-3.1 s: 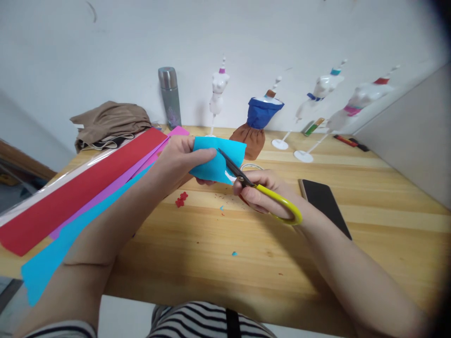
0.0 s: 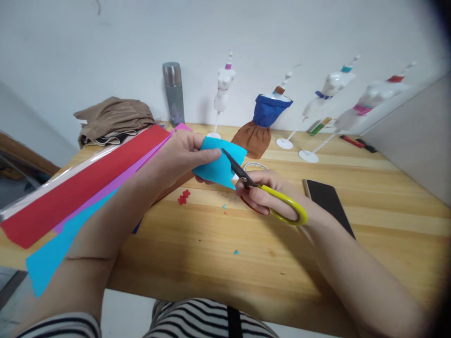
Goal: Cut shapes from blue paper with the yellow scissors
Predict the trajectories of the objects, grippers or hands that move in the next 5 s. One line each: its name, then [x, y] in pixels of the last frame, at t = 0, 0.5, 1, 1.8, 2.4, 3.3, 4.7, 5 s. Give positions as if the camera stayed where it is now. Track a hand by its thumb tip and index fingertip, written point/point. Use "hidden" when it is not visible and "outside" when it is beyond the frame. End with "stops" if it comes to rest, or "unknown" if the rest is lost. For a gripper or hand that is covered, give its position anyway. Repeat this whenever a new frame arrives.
left hand: [226, 156]/[222, 163] [228, 156]/[222, 164] [226, 156]/[222, 164] [222, 158]/[220, 166] [224, 165]/[214, 172] [228, 158]/[220, 162] [229, 166]/[224, 169] [229, 166]/[224, 169]
right hand: [246, 191]/[247, 201] [245, 190]/[249, 201] [245, 191]/[252, 202] [240, 194]/[251, 202] [238, 204]/[254, 203] [238, 190]/[253, 197] [241, 186]/[247, 199] [241, 186]/[249, 198]

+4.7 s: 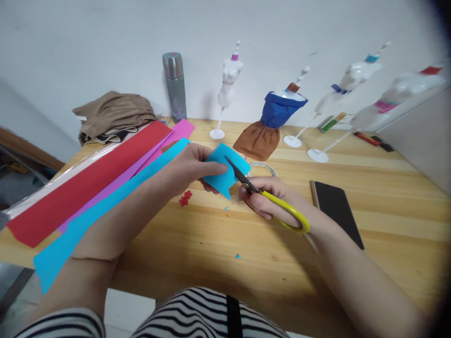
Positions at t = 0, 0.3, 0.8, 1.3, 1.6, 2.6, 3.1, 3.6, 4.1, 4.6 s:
left hand: [233, 173]/[227, 175] [233, 173]/[228, 176] [234, 171]/[227, 174] [231, 174]/[225, 176] [231, 175]/[224, 176] [232, 172]/[227, 175] [228, 165]/[219, 171] [224, 159]/[216, 168] [226, 161]/[217, 167] [231, 164]/[222, 170]
right hand: [245, 196]/[251, 206] [246, 196]/[253, 205] [245, 198]/[249, 205] [245, 199]/[250, 207] [245, 200]/[251, 207] [243, 201]/[251, 207] [243, 200]/[252, 207] [237, 203]/[254, 207] [243, 197]/[250, 207] [243, 198]/[249, 207]

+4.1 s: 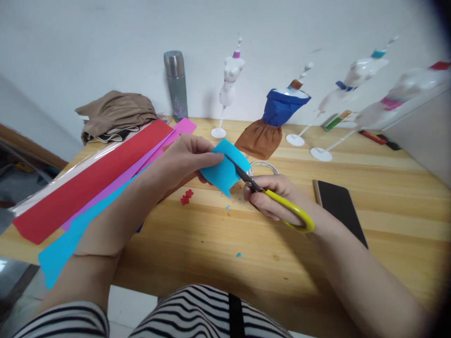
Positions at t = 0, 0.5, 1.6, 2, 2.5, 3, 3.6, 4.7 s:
small piece of blue paper: [225, 167] [227, 167] [230, 172] stops

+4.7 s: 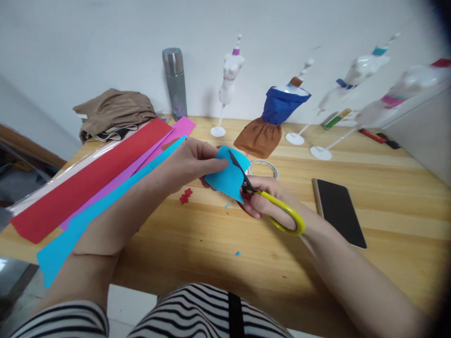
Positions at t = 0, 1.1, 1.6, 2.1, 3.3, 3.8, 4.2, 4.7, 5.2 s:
right hand: [244, 201]/[246, 208] [239, 201]/[248, 206] [245, 201]/[237, 202] [243, 200]/[239, 203] [238, 197]/[251, 207] [238, 199]/[250, 208] [238, 198]/[252, 207] stops

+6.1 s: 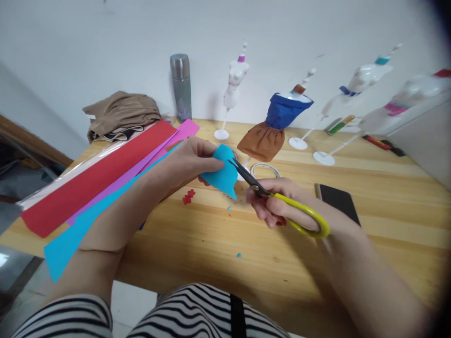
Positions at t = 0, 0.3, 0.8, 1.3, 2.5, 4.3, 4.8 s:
yellow-handled scissors: [274, 194] [309, 197] [277, 187] [289, 176] [260, 189] [276, 216] [269, 212]
small piece of blue paper: [221, 172] [228, 175] [234, 203] [243, 186] [225, 195] [210, 189] [212, 192]
left hand: [226, 167]/[227, 172] [234, 176]/[226, 179] [243, 205]/[226, 203] [246, 184]/[239, 186] [231, 192]/[225, 194] [219, 189]/[210, 187] [222, 195]/[213, 192]
right hand: [259, 206]/[253, 209] [274, 206]/[268, 199] [237, 196]/[252, 180] [247, 182]/[264, 170] [232, 195]/[237, 185] [261, 239]/[258, 225] [253, 232]/[247, 225]

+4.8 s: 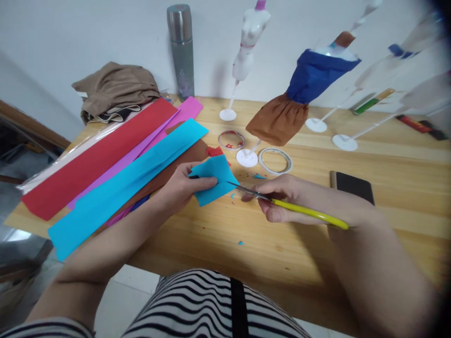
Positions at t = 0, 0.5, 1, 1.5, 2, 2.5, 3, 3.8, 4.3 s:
right hand: [257, 223]/[251, 215] [254, 224]/[252, 216] [255, 223]/[250, 212] [250, 223]/[256, 219] [251, 224]/[258, 220] [255, 226]/[261, 220] [257, 226]/[265, 223] [252, 225]/[265, 221] [257, 231]/[276, 215]

